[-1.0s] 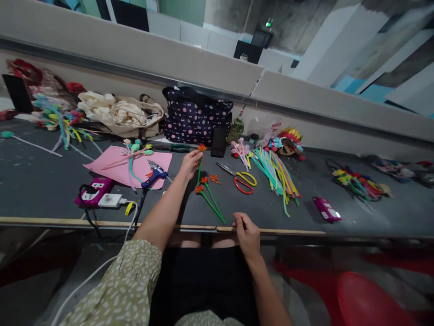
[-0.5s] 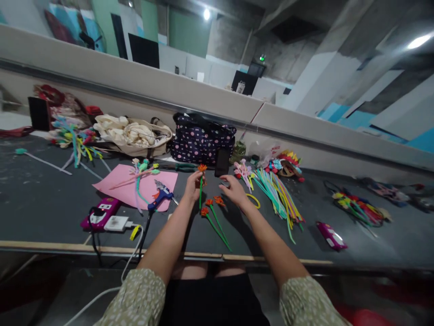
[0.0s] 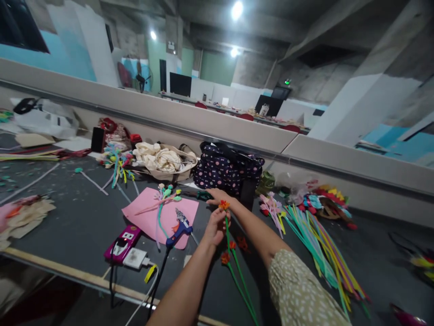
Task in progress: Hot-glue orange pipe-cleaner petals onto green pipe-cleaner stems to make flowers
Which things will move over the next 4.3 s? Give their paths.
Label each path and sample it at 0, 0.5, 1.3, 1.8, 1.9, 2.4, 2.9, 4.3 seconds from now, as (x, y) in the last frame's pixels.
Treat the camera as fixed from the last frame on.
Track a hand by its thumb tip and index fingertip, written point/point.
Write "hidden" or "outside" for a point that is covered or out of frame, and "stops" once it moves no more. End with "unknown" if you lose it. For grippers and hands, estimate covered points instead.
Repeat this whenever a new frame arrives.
orange pipe-cleaner flower with green stem: (225, 212) (229, 216) (234, 216) (238, 213) (238, 213) (240, 214) (233, 208) (234, 213)
green-handled pliers: (200, 194) (201, 197) (275, 230) (274, 236) (268, 239) (259, 247) (257, 248) (251, 252)
left hand: (227, 212)/(226, 212) (230, 216)/(230, 218) (238, 218)/(235, 213) (240, 215)/(239, 217) (240, 214)/(239, 217) (241, 215)/(239, 216) (235, 212)/(233, 212) (234, 212)/(236, 213)
right hand: (208, 203)/(205, 192) (210, 203)/(208, 194) (271, 240)/(266, 224) (266, 235)/(262, 229) (264, 236)/(256, 231) (263, 251)/(250, 245) (259, 252)/(248, 250) (252, 258)/(240, 257)

